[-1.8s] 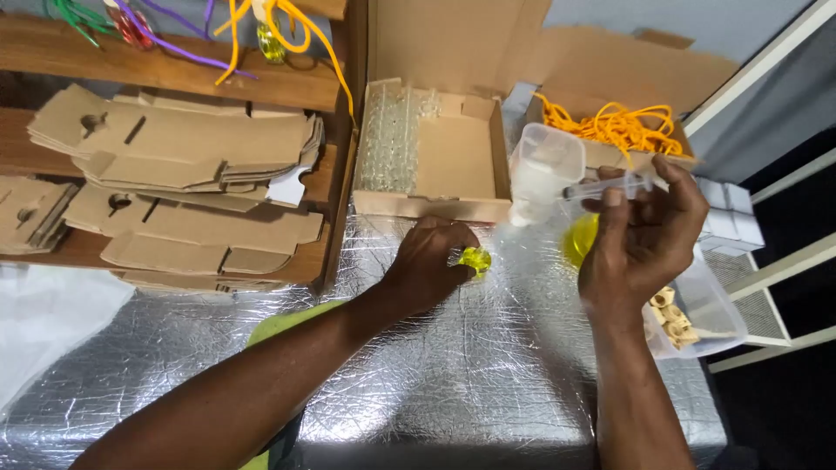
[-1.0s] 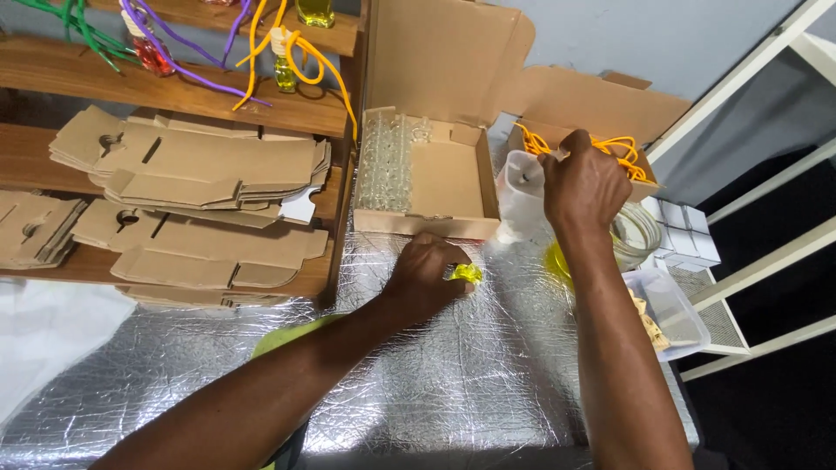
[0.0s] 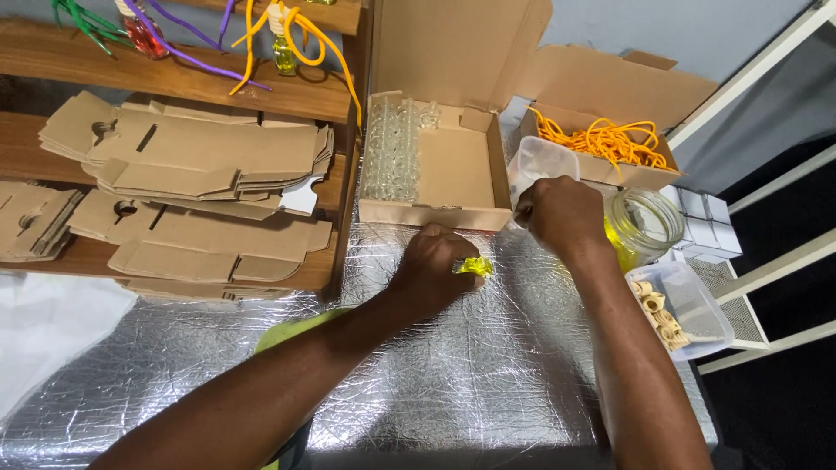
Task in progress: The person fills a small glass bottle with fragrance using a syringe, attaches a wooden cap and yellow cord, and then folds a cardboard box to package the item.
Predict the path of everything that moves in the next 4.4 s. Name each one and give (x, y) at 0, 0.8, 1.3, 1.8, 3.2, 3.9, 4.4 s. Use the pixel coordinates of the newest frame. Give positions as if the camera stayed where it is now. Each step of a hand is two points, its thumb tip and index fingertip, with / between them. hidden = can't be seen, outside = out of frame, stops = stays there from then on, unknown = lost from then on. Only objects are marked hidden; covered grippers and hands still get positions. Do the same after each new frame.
small glass bottle of yellow fragrance: (477, 266) (478, 267) (474, 261) (471, 256) (469, 252) (471, 249) (476, 255)
tiny translucent plastic stopper: hidden (516, 218) (487, 250) (478, 250) (475, 244) hidden hidden
left hand: (478, 284)/(480, 267) (480, 283)/(483, 266) (475, 278)/(481, 263) (474, 271)/(476, 260) (473, 257)/(470, 247) (474, 247)/(467, 243) (478, 253)/(472, 249)
right hand: (529, 215)/(519, 211) (520, 213)/(514, 217) (487, 243)/(481, 235) (475, 249)/(472, 239) (484, 250)/(475, 232) (469, 268)/(472, 224) (462, 274)/(481, 242)

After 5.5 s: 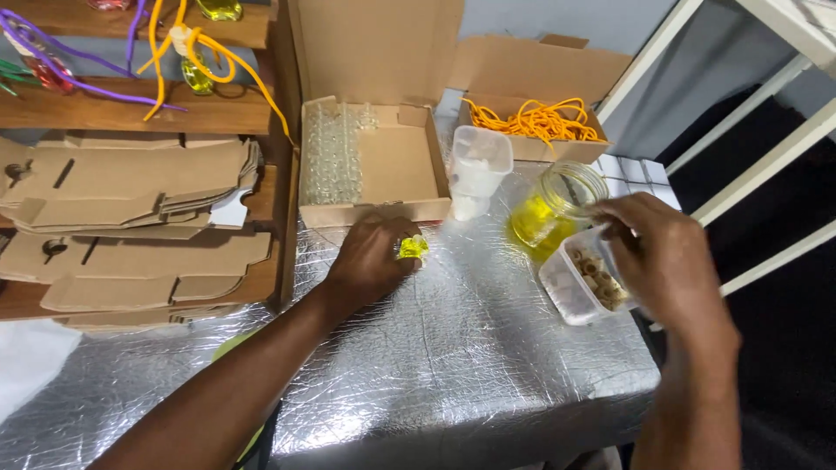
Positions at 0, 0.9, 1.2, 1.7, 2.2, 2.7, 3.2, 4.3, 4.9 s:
wooden bottle cap: hidden hidden (581, 260) (486, 293) (479, 332) (474, 322) (465, 281) (450, 274) (465, 301)
yellow-orange cord: hidden hidden hidden hidden hidden (527, 102) outside (500, 297) (486, 293)
left hand: (422, 264)/(417, 232) (428, 265)/(417, 263) (412, 255)/(410, 237) (474, 318)/(490, 286) (474, 343)/(486, 327) (473, 334)/(482, 321) (469, 290)/(472, 288) (448, 278)/(465, 270) (462, 310)/(478, 293)
right hand: (612, 230)/(592, 209) (610, 281)/(584, 270) (590, 268)/(571, 249) (495, 288)/(489, 286) (566, 142)/(553, 139) (531, 114)/(526, 99) outside (531, 377)/(507, 347) (500, 324)/(497, 321)

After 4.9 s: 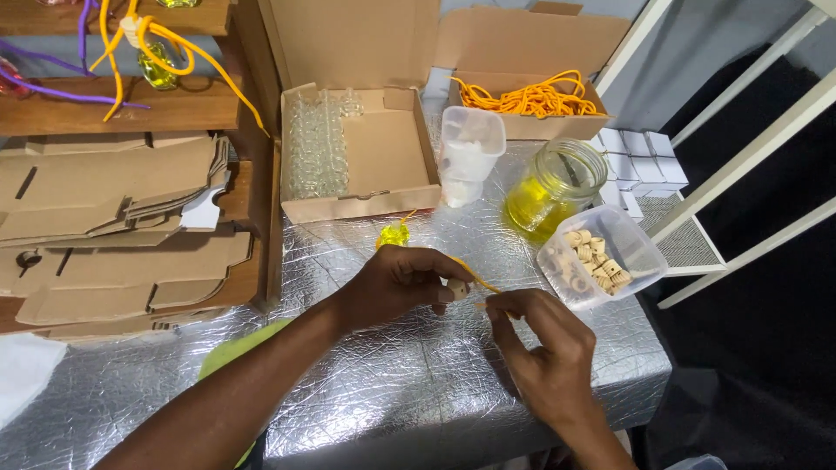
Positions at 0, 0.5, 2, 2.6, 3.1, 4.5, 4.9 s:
yellow-orange cord: (478, 279) (466, 273) (467, 268) (466, 268) (466, 271) (478, 297) (486, 288)
right hand: (494, 310)/(491, 308) (485, 310)/(482, 313) (476, 303)/(476, 295) (475, 307)/(471, 308) (476, 305)/(473, 306) (479, 299)/(473, 294) (489, 299)/(488, 295)

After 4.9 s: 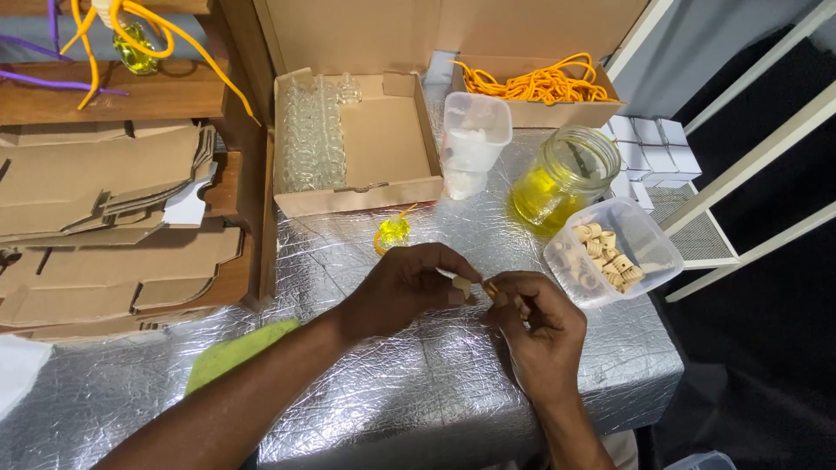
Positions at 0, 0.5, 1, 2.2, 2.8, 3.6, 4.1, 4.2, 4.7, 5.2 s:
yellow-orange cord: (491, 287) (498, 307) (484, 283) (482, 280) (476, 276) (476, 278) (470, 272) (469, 271) (468, 271) (488, 302)
left hand: (466, 300)/(476, 281) (460, 285)/(474, 267) (459, 287)/(475, 266) (465, 296)/(475, 277) (466, 299)/(467, 285) (468, 314)/(467, 292) (467, 305)/(467, 286) (466, 294)/(472, 286) (463, 287)/(469, 282) (457, 292)/(461, 295)
right hand: (494, 299)/(494, 294) (485, 304)/(483, 293) (498, 298)/(494, 293) (485, 312)/(478, 304) (483, 309)/(477, 303) (478, 307)/(473, 303) (480, 302)/(474, 290) (479, 304)/(478, 284) (476, 301)/(474, 281) (469, 309)/(472, 290)

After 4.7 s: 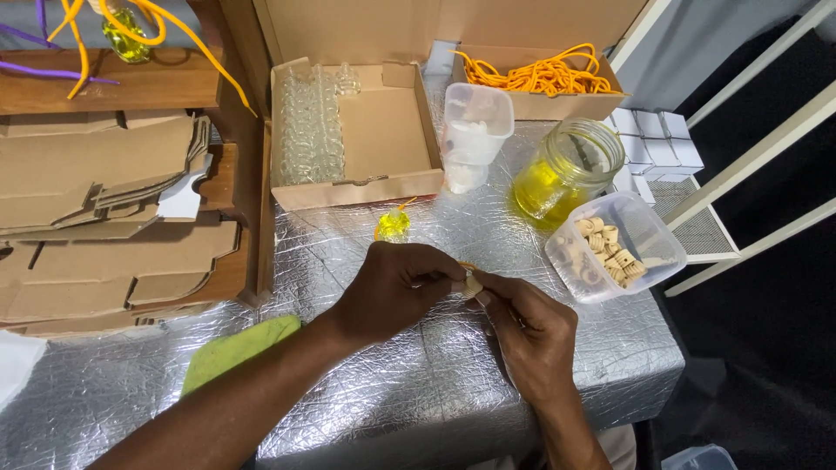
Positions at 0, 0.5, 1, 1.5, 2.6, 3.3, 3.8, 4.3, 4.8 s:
wooden bottle cap: (472, 286) (473, 291) (541, 301) (589, 305) (589, 326) (644, 324) (533, 265) (440, 228) (436, 236)
yellow-orange cord: (469, 266) (490, 297) (546, 308) (593, 313) (567, 321) (612, 320) (535, 269) (433, 228) (444, 234)
left hand: (464, 282)/(470, 277) (458, 287)/(462, 290) (416, 243)/(417, 246) (431, 273)/(433, 280) (441, 304)/(434, 305) (439, 302)/(434, 311) (457, 279)/(460, 291) (363, 201)/(382, 186) (398, 224)/(426, 224)
right hand: (477, 297)/(475, 276) (470, 304)/(473, 285) (531, 306)/(538, 294) (580, 313)/(589, 299) (578, 329)/(585, 321) (633, 323)/(640, 302) (531, 274)/(523, 240) (446, 240)/(438, 223) (461, 241)/(441, 216)

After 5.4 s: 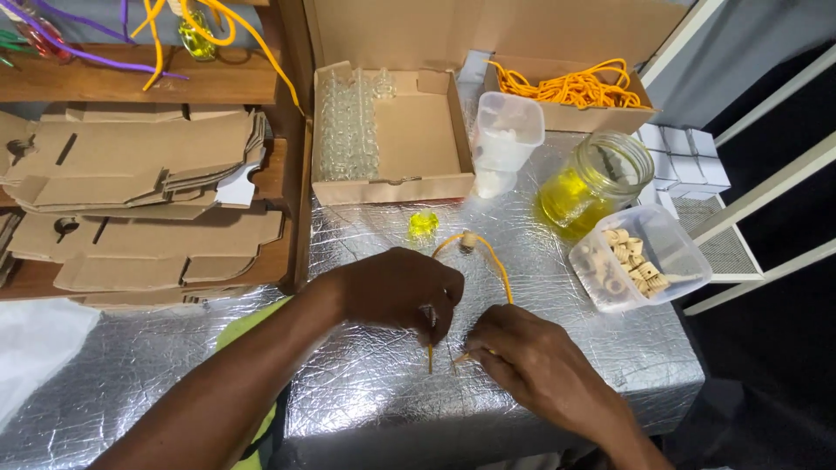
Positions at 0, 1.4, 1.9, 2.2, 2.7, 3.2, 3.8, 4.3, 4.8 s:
yellow-orange cord: (481, 240) (486, 252) (481, 254) (481, 254) (486, 257) (487, 262) (489, 268) (493, 274) (491, 287)
left hand: (425, 339)/(432, 342) (495, 294)/(498, 293) (494, 296)/(497, 303) (490, 300)/(493, 301) (494, 299)/(494, 309) (492, 307)/(491, 324) (497, 307)/(483, 325) (482, 313)/(482, 326) (478, 310)/(475, 324)
right hand: (476, 352)/(471, 354) (500, 301)/(502, 294) (493, 302)/(513, 270) (503, 302)/(504, 290) (505, 301)/(511, 285) (506, 301)/(504, 297) (505, 300)/(505, 308) (505, 317)/(497, 309) (650, 274)/(634, 262)

